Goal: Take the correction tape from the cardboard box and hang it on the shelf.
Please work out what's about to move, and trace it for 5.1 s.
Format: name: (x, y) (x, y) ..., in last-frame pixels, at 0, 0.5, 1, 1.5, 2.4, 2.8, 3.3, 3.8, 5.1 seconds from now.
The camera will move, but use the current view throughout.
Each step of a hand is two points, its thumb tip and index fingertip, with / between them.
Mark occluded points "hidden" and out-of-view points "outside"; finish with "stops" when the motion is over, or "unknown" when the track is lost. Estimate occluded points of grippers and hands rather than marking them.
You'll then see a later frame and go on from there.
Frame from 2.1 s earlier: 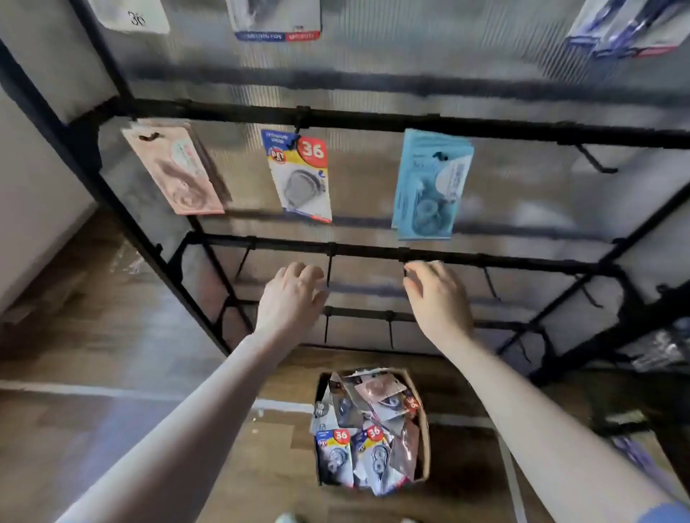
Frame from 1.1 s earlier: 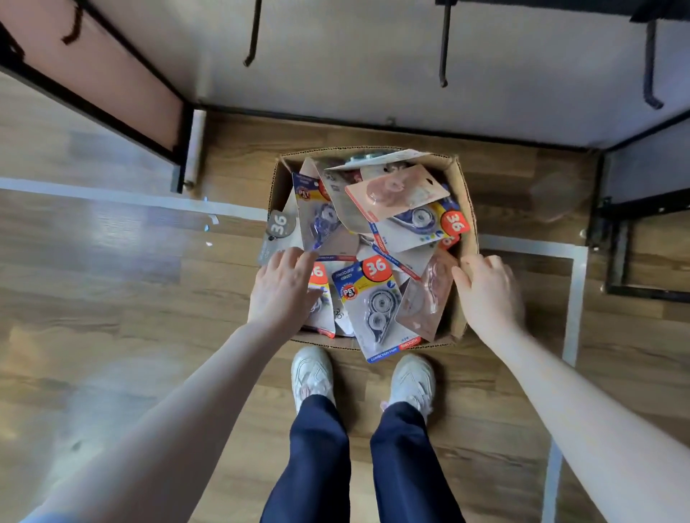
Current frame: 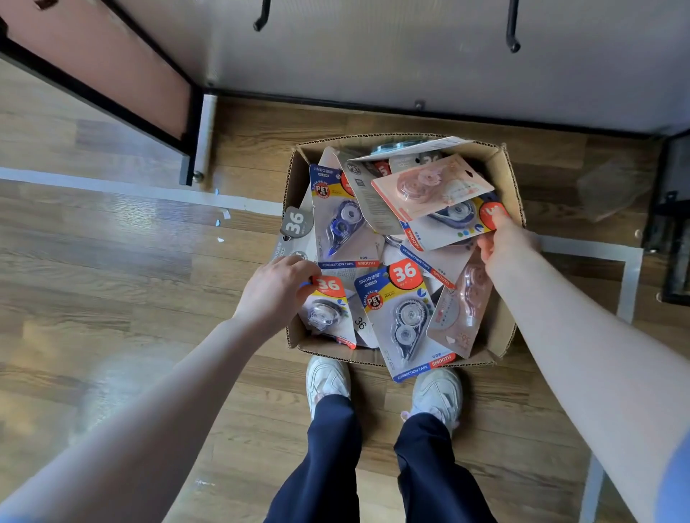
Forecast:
grey correction tape pack: (326, 311) (330, 327) (324, 341) (325, 341) (217, 212) hidden hidden hidden hidden
blue correction tape pack: (453, 221) (456, 236) (477, 264) (458, 279) hidden hidden hidden hidden hidden
left hand: (313, 283)/(316, 272) (308, 311)/(311, 307) (313, 336)/(313, 308) (300, 331)/(298, 337) unknown
right hand: (491, 206)/(495, 228) (487, 233)/(502, 235) (515, 229)/(511, 224) (503, 235)/(499, 244) outside unknown

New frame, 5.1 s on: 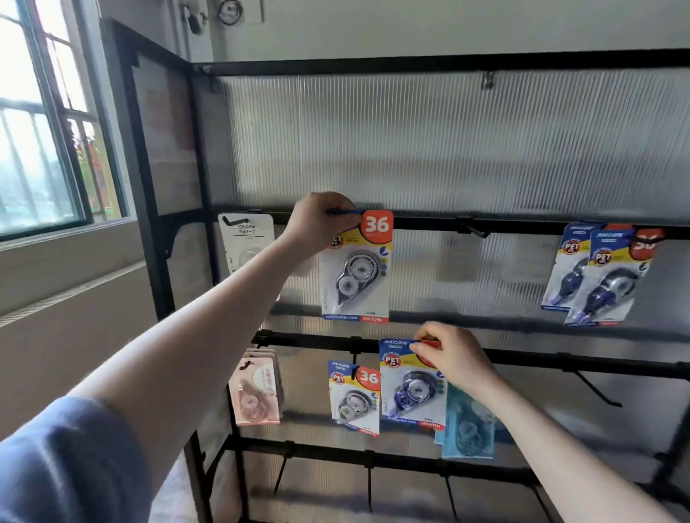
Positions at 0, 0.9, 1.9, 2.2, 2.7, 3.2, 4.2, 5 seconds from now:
blue correction tape pack: (413, 385) (433, 373) (545, 361) (615, 328) (627, 281) (630, 285) (612, 283) (612, 283)
left hand: (357, 215)/(353, 216) (338, 226)/(354, 218) (417, 286)/(415, 261) (482, 307)/(479, 285) (479, 318)/(478, 296) (481, 326)/(484, 306) (498, 351)/(499, 330) (415, 498)/(410, 463)
right hand: (409, 344)/(412, 346) (434, 334)/(436, 337) (561, 315)/(561, 316) (641, 280)/(637, 276) (651, 229)/(647, 230) (657, 228)/(641, 228) (679, 256)/(684, 230) (588, 489)/(578, 476)

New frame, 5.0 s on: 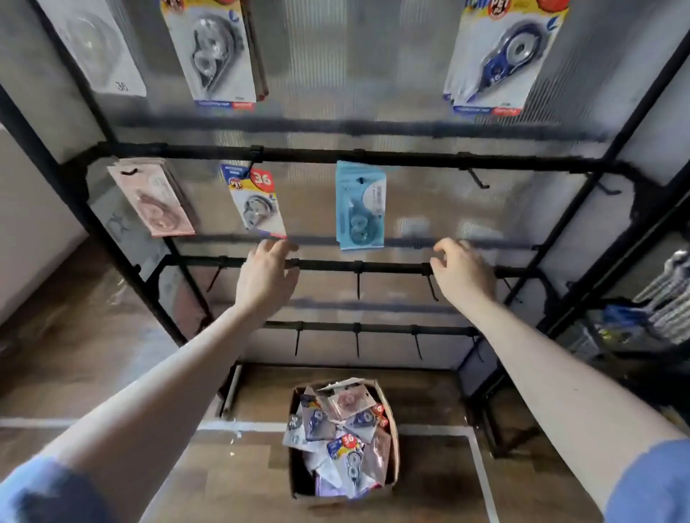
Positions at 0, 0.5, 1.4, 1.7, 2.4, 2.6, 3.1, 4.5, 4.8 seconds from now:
pink correction tape pack: (351, 401) (351, 401) (351, 401) (351, 401) (352, 401) (350, 403) (331, 423) (327, 425) (320, 415)
blue correction tape pack: (364, 419) (364, 419) (364, 419) (364, 419) (363, 421) (363, 422) (370, 440) (363, 433) (365, 419)
left hand: (294, 268)/(294, 246) (303, 382)/(300, 369) (332, 404)/(317, 406) (334, 408)/(320, 405) (332, 402)/(330, 396) (335, 406)/(334, 401) (310, 445)/(310, 449) (333, 413)/(333, 413) (321, 408)/(321, 410)
right hand: (439, 253)/(437, 248) (389, 380)/(391, 373) (381, 419)/(386, 427) (375, 426)/(380, 437) (374, 428)/(374, 431) (375, 430)/(375, 432) (383, 448)/(383, 446) (376, 422)/(377, 419) (373, 412)/(371, 412)

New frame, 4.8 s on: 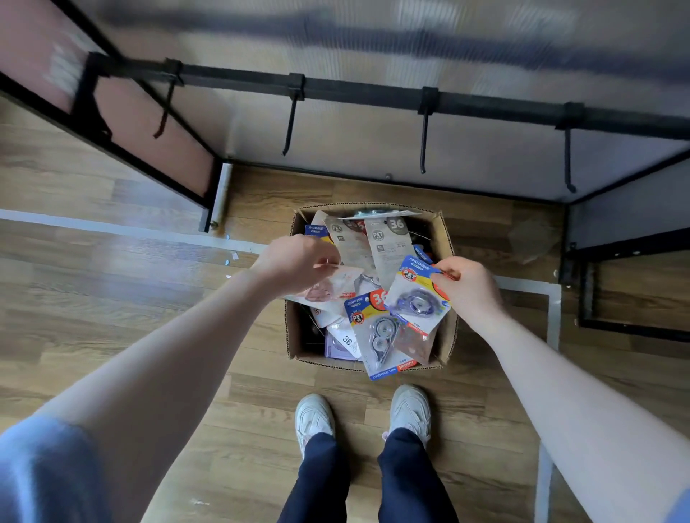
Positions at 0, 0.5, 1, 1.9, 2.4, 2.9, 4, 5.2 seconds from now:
pink correction tape pack: (327, 287) (281, 260) hidden hidden hidden hidden hidden hidden
blue correction tape pack: (419, 295) (454, 266) hidden hidden hidden hidden hidden hidden
left hand: (335, 262)/(334, 263) (276, 219)/(278, 220) unknown
right hand: (434, 275)/(429, 273) (474, 226)/(467, 230) unknown

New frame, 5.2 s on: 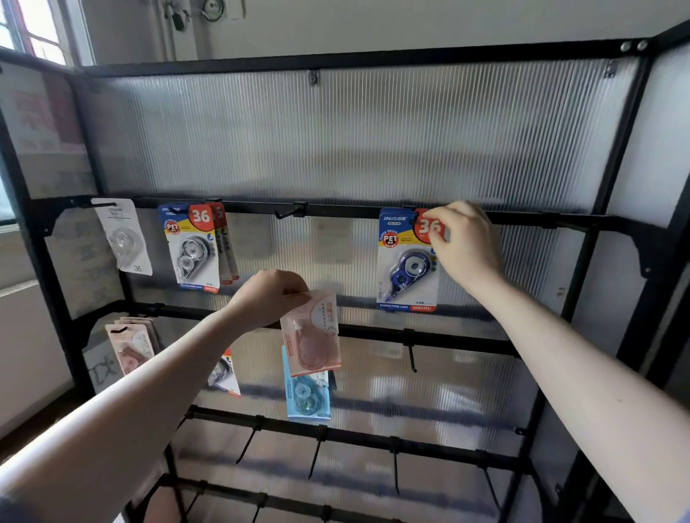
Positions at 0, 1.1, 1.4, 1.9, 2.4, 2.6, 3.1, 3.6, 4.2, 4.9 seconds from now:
pink correction tape pack: (310, 333) (123, 376) (109, 363) (117, 358) (114, 360) (120, 354) (124, 354) (130, 356) (130, 356) hidden
left hand: (306, 293)/(305, 296) (115, 348)/(120, 348) (107, 338)/(112, 335) (112, 335)/(118, 329) (108, 327)/(121, 321) (115, 327)/(128, 320) (120, 324)/(132, 317) (105, 334)/(118, 321) (181, 497)/(189, 482) outside
right hand: (436, 225)/(428, 213) (211, 329)/(210, 324) (201, 325)/(201, 322) (191, 322)/(188, 320) (194, 338)/(190, 337) (197, 342)/(193, 340) (200, 344)/(194, 341) (198, 357)/(196, 343) (311, 514)/(311, 500) outside

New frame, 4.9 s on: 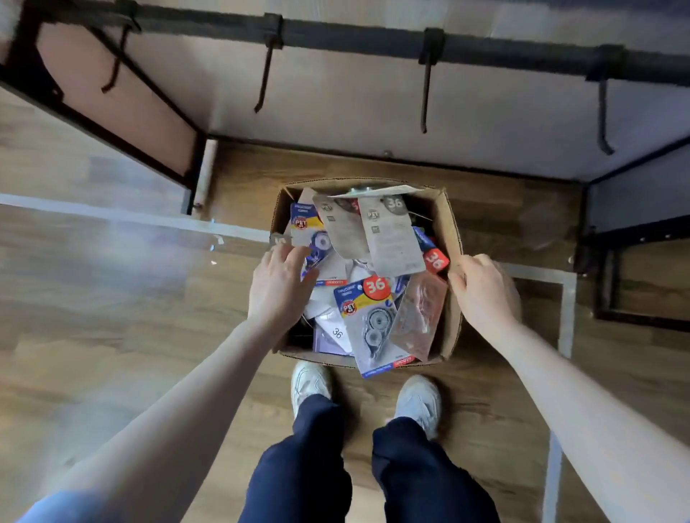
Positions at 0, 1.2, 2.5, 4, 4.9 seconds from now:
grey-backed correction tape pack: (342, 225) (322, 250) (319, 258) (194, 284) hidden
grey-backed blue correction tape pack: (390, 234) (408, 238) (395, 231) hidden hidden
left hand: (311, 270)/(304, 254) (300, 261)/(302, 241) (316, 253)/(299, 243) (179, 177)/(205, 177) unknown
right hand: (455, 265)/(457, 261) (422, 277)/(423, 257) (412, 262)/(414, 228) (490, 140)/(476, 153) unknown

